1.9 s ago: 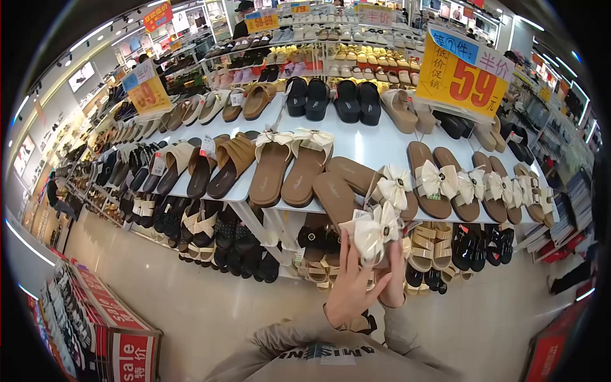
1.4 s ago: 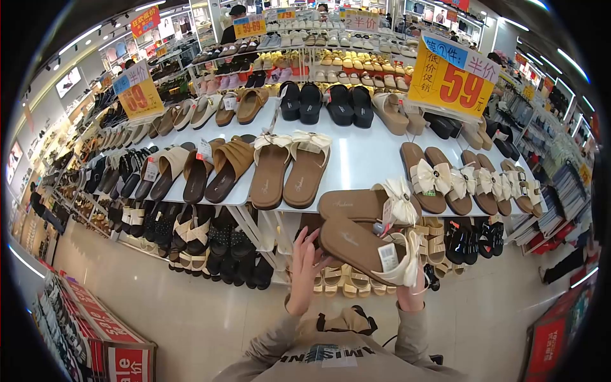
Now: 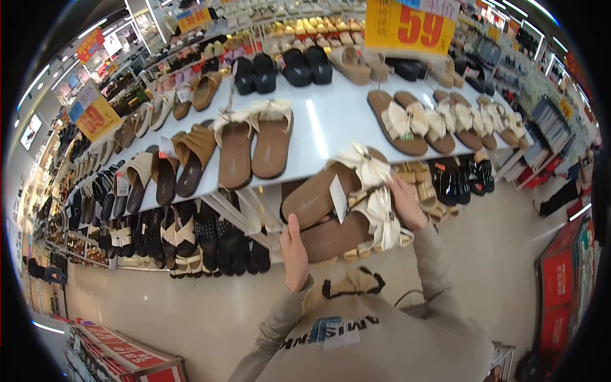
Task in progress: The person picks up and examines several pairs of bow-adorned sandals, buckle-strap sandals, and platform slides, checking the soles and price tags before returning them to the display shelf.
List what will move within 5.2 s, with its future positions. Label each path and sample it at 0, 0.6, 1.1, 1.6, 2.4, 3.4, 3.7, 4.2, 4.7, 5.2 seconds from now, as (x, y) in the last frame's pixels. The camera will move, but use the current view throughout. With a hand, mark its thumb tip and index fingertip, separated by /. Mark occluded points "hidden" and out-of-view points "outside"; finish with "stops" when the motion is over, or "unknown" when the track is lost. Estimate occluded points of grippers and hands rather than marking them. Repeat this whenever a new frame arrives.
brown sandal with cream bow: (348, 233) (347, 241) (327, 232) (321, 248) (317, 262) (336, 269) (326, 280) (325, 283) (341, 257) (358, 200)
brown sandal with cream bow: (331, 186) (318, 200) (291, 195) (295, 205) (295, 206) (314, 226) (309, 233) (319, 235) (314, 209) (317, 177)
left hand: (294, 217)/(315, 214) (276, 256)/(285, 243) (263, 245)/(276, 229) (281, 235)/(281, 223) (269, 248)/(268, 232) (289, 256)/(287, 244) (286, 261)/(285, 250) (297, 259)/(294, 247) (290, 238)/(293, 224) (313, 209)/(316, 200)
right hand: (389, 178)/(381, 169) (381, 158)/(369, 156) (346, 152)/(340, 155) (332, 232)/(344, 179) (343, 251)/(367, 228) (388, 189)/(379, 183) (375, 196)/(374, 197) (388, 194)/(387, 202) (379, 165)/(385, 169) (378, 208)/(384, 189)

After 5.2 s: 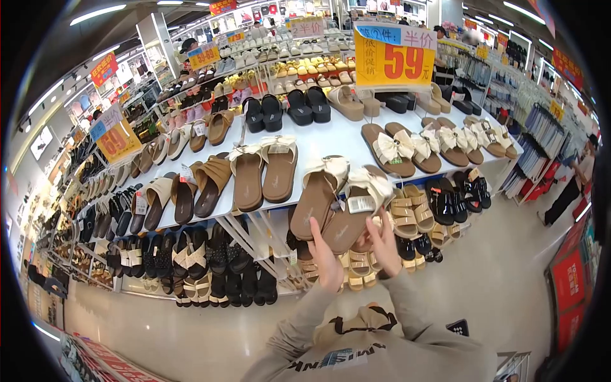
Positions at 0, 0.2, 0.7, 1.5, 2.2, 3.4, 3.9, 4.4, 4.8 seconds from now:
brown sandal with cream bow: (353, 214) (355, 197) (362, 192) (360, 158) (362, 156) (355, 161) stops
brown sandal with cream bow: (318, 197) (316, 198) (318, 187) (317, 171) (320, 169) stops
brown sandal with cream bow: (387, 150) (387, 150) (387, 150) (387, 150) (387, 150) (387, 150) (387, 150) (389, 150) (404, 196)
left hand: (315, 225)/(319, 220) (330, 221)/(335, 215) (322, 211)/(337, 209) (330, 207)/(339, 215) (339, 156)/(335, 153) (350, 187)/(344, 170) (409, 170)/(401, 152) (422, 158)/(412, 133) (447, 202)/(432, 177)
right hand: (372, 221)/(377, 207) (367, 200)/(376, 181) (356, 231)/(380, 198) (372, 188)/(386, 172) (380, 181)/(392, 162) (366, 186)/(378, 165) (417, 205)/(413, 186) (439, 211)/(431, 201) (438, 203)/(423, 195)

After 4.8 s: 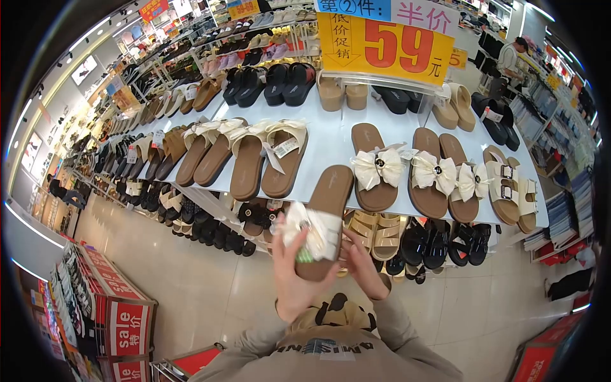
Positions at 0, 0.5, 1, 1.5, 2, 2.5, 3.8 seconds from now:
brown sandal with cream bow: (323, 222) (330, 238) (267, 273) (226, 267) (220, 269) (216, 266) (238, 260)
left hand: (334, 264)/(309, 230) (274, 254)/(278, 233) (235, 257)/(235, 242) (196, 259)/(203, 256) (189, 268)/(194, 259) (186, 271)/(188, 257) (212, 286)/(225, 269)
right hand: (347, 253)/(341, 232) (326, 292)/(341, 241) (291, 288)/(309, 259) (250, 261)/(252, 250) (257, 264)/(268, 254) (261, 239)/(251, 241) (366, 212)/(350, 215)

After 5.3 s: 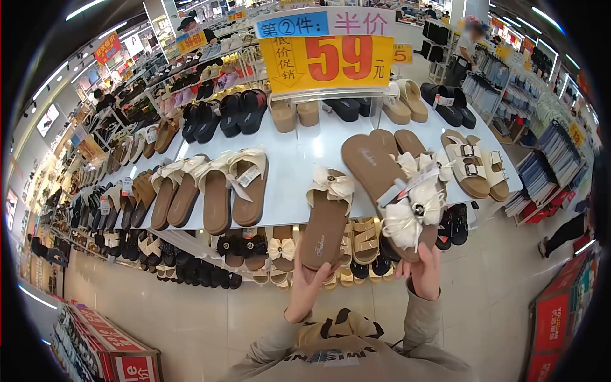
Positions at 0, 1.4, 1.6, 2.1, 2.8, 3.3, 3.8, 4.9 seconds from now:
brown sandal with cream bow: (326, 220) (347, 193) (347, 193) (347, 193) (343, 189) (346, 188) (330, 188) (322, 182)
brown sandal with cream bow: (391, 194) (337, 277) (349, 279) (336, 275) (293, 230) (298, 208) (291, 185) (284, 183)
left hand: (329, 263)/(312, 236) (313, 298)/(304, 290) (327, 314)/(319, 304) (319, 314)/(312, 304) (316, 266)/(282, 247) (318, 239)/(284, 219) (299, 227)/(279, 200) (391, 219)/(392, 205)
right hand: (426, 243)/(412, 240) (371, 260)/(381, 241) (377, 234)/(369, 237) (350, 234)/(352, 235) (349, 233)/(362, 206) (354, 224)/(366, 200) (330, 224)/(347, 203) (409, 246)/(407, 233)

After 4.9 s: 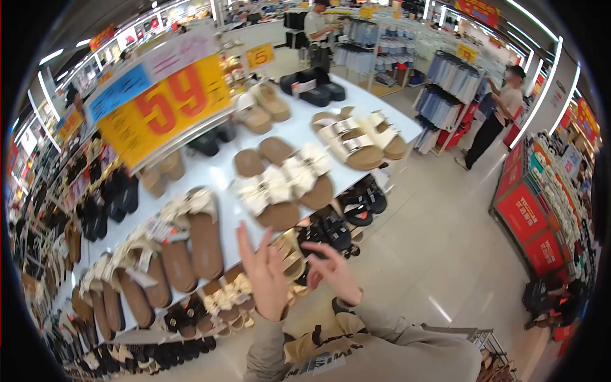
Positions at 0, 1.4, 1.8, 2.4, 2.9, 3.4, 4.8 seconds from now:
brown sandal with cream bow: (264, 191) (295, 261) (270, 329) (273, 313) (313, 268) (341, 243) (367, 200)
left hand: (274, 250)/(272, 233) (235, 323)/(227, 295) (232, 351)/(226, 338) (252, 343)/(245, 330) (303, 304)/(291, 296) (340, 280)/(326, 272) (327, 188)/(304, 176)
right hand: (314, 259)/(307, 246) (355, 273)/(336, 259) (302, 297)/(294, 289) (279, 279)/(279, 274) (319, 217)/(320, 218) (354, 178)/(348, 190) (400, 227)/(390, 210)

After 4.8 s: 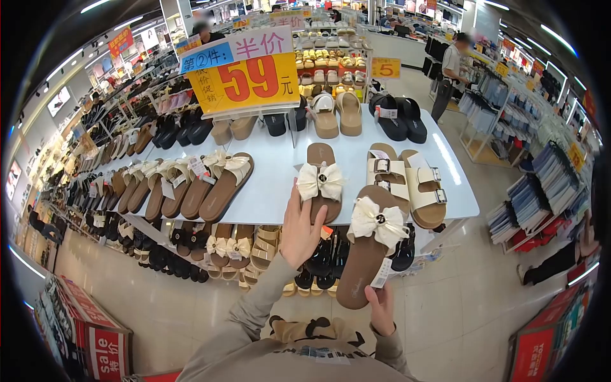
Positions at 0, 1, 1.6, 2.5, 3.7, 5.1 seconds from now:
brown sandal with cream bow: (368, 246) (333, 196) (334, 196) (334, 196) (334, 196) (304, 196)
brown sandal with cream bow: (322, 182) (249, 247) (286, 282) (273, 269) (267, 205) (261, 194)
left hand: (324, 210)/(312, 189) (224, 277)/(222, 266) (219, 282)/(239, 267) (234, 243)/(232, 228) (221, 260)/(229, 243) (211, 269)/(223, 260)
right hand: (368, 289)/(375, 268) (336, 237)/(325, 243) (337, 251)/(323, 257) (312, 290)/(309, 288) (267, 231)/(265, 228) (290, 221)/(310, 210)

